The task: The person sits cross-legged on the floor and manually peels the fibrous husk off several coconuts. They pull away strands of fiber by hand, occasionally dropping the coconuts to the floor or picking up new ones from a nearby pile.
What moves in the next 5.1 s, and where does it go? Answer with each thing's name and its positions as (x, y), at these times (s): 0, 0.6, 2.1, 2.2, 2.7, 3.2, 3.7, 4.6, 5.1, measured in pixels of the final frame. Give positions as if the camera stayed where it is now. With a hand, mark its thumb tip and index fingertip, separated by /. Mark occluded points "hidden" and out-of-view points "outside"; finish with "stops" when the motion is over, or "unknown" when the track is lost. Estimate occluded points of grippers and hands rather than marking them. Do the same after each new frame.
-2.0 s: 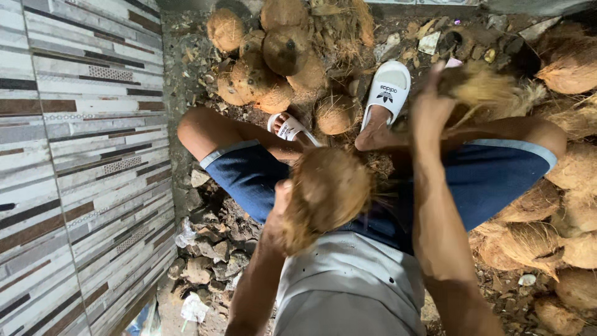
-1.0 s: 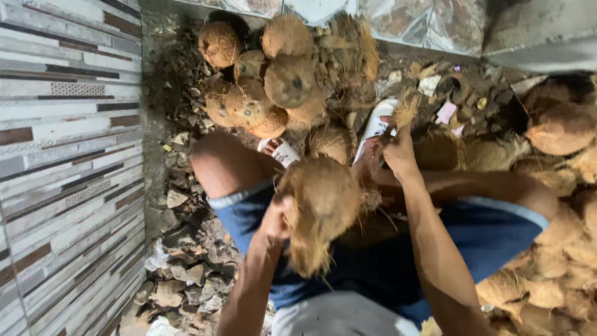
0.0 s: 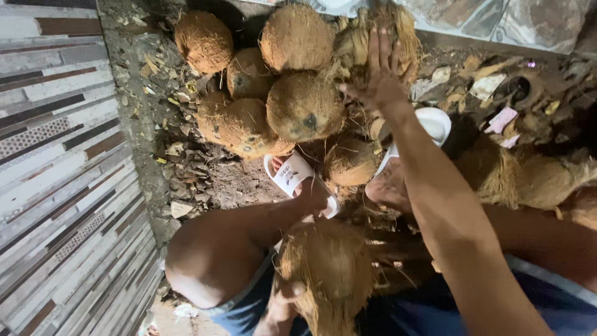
fibrous brown coconut: (343, 271) (354, 262) (375, 308) (375, 316) outside outside (383, 332) (373, 322) (372, 314)
right hand: (337, 92)/(376, 33) outside/(410, 229) outside outside outside outside outside outside outside

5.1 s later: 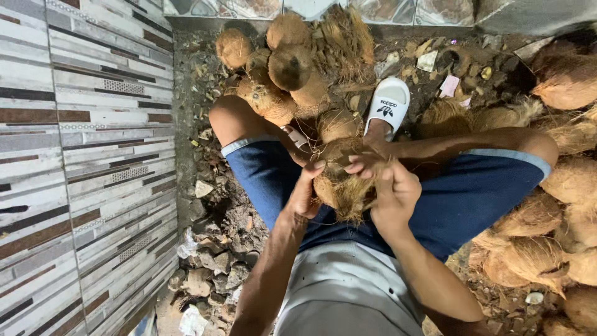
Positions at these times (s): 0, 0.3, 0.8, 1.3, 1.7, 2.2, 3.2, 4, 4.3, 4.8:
fibrous brown coconut: (343, 175) (350, 181) (353, 192) (345, 177) (337, 165) (342, 162) (338, 229) (339, 156) (349, 169) (387, 177)
small tuft of coconut husk: (373, 177) (411, 157) (437, 121) (384, 135) (381, 111) (367, 80) (342, 38) hidden hidden hidden
left hand: (328, 164)/(335, 155) (331, 172)/(338, 162) (340, 176)/(349, 162) (317, 171)/(324, 156) (310, 157)/(314, 145) (319, 162)/(333, 147) (322, 173)/(313, 175) (304, 135)/(313, 139) (315, 129)/(337, 130) (286, 148)/(293, 140)
right hand: (385, 175)/(365, 186) (426, 148)/(410, 169) (446, 130)/(417, 144) (379, 132)/(374, 134) (367, 119)/(370, 113) (362, 88)/(368, 81) (312, 73)/(341, 36) (368, 177)/(352, 115) (361, 209)/(373, 141) (421, 202)/(389, 140)

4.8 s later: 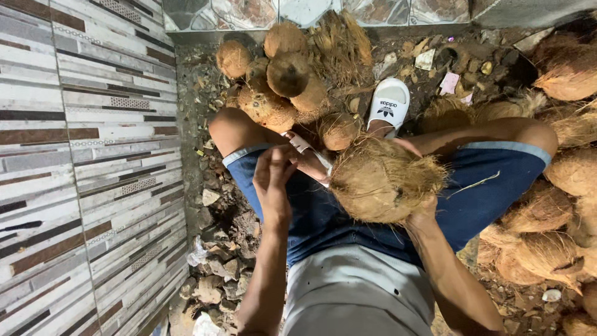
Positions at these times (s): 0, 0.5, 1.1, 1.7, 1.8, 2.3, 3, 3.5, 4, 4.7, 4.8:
fibrous brown coconut: (381, 180) (358, 189) (349, 185) (349, 186) (345, 182) (338, 181) (334, 180) (343, 179) (331, 177) stops
left hand: (282, 158)/(290, 149) (314, 176)/(343, 167) (323, 177)/(327, 166) (326, 175)/(326, 164) (325, 174)/(328, 163) (322, 171)/(329, 162) (315, 167)/(326, 162) (321, 163)/(331, 157) (312, 165)/(322, 157) stops
right hand: (414, 203)/(381, 144) (373, 239)/(381, 160) (365, 223)/(366, 198) (353, 203)/(352, 205) (355, 198)/(355, 201) (345, 208)/(339, 205) (338, 199)/(333, 188) (374, 172)/(371, 186) (345, 184)/(336, 189) (356, 176)/(348, 181) (351, 186)/(341, 174)

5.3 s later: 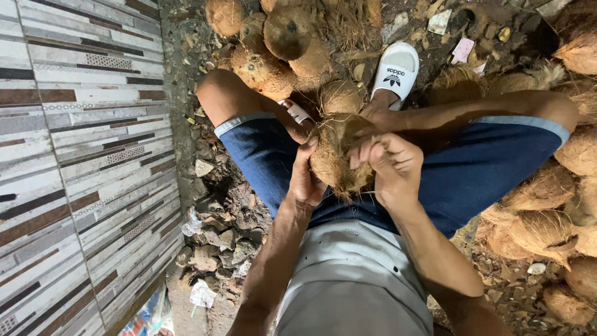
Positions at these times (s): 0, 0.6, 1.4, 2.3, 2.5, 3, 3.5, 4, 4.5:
long strip of coconut husk: hidden hidden (378, 158) (374, 155) (376, 157) (371, 160) (373, 171) (387, 162) (381, 169)
left hand: (319, 139)/(331, 135) (320, 139)/(329, 134) (320, 140)/(333, 133) (317, 140)/(329, 133) (322, 140)/(336, 134) (316, 144)/(330, 137) (322, 144)/(333, 137) (332, 140)/(341, 131) (330, 140)/(338, 133)
right hand: (375, 151)/(361, 162) (390, 159)/(375, 168) (385, 143)/(369, 157) (363, 160)/(355, 158) (387, 136)/(370, 154) (361, 180)/(360, 155) (351, 189)/(351, 175) (356, 170)/(368, 175) (360, 193)/(362, 163)

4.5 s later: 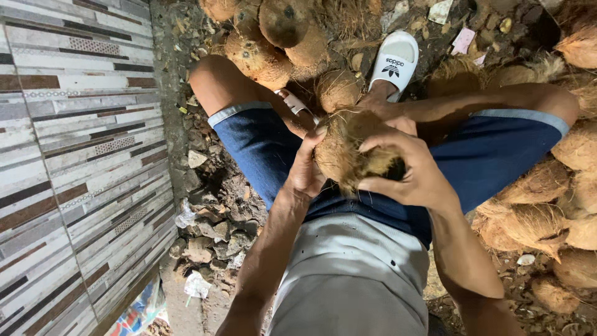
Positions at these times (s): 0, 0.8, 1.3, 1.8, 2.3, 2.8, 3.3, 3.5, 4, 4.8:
long strip of coconut husk: (382, 161) (392, 150) (400, 151) (404, 159) (393, 160) (393, 155) (389, 161) (386, 159) (427, 143) (450, 122)
left hand: (329, 131)/(337, 124) (329, 133)/(339, 126) (332, 131)/(334, 121) (343, 134)/(338, 116) (335, 135)/(338, 124) (331, 132)/(338, 123) (326, 134)/(335, 125) (326, 133)/(335, 123) (325, 133)/(339, 123) (324, 140)/(328, 118)
right hand: (360, 186)/(362, 155) (364, 168)/(366, 153) (394, 142)/(380, 146) (439, 114)/(417, 150) (396, 134)/(396, 157) (380, 182)/(374, 157) (407, 127)/(404, 158) (405, 145)/(401, 156) (460, 117)/(438, 132) (476, 119)/(444, 117)

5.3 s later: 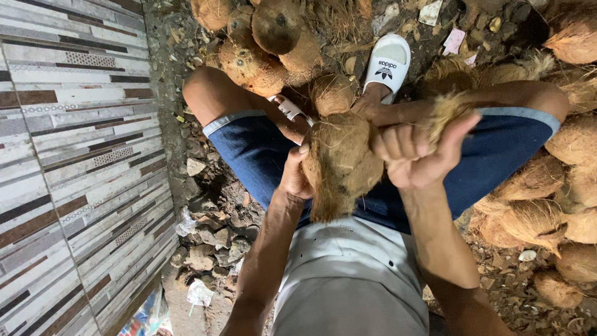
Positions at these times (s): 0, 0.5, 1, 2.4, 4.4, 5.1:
fibrous brown coconut: (342, 159) (345, 160) (342, 159) (314, 140) (326, 131) (362, 132)
long strip of coconut husk: (443, 117) (454, 128) (472, 102) (441, 36) hidden hidden
left hand: (310, 150)/(332, 139) (313, 153)/(330, 139) (303, 148)/(319, 139) (288, 123)/(300, 127) (291, 127)/(310, 120) (294, 120)/(314, 111)
right hand: (475, 123)/(428, 154) (413, 147)/(385, 154) (425, 131)/(397, 115) (434, 93)/(406, 88) unknown

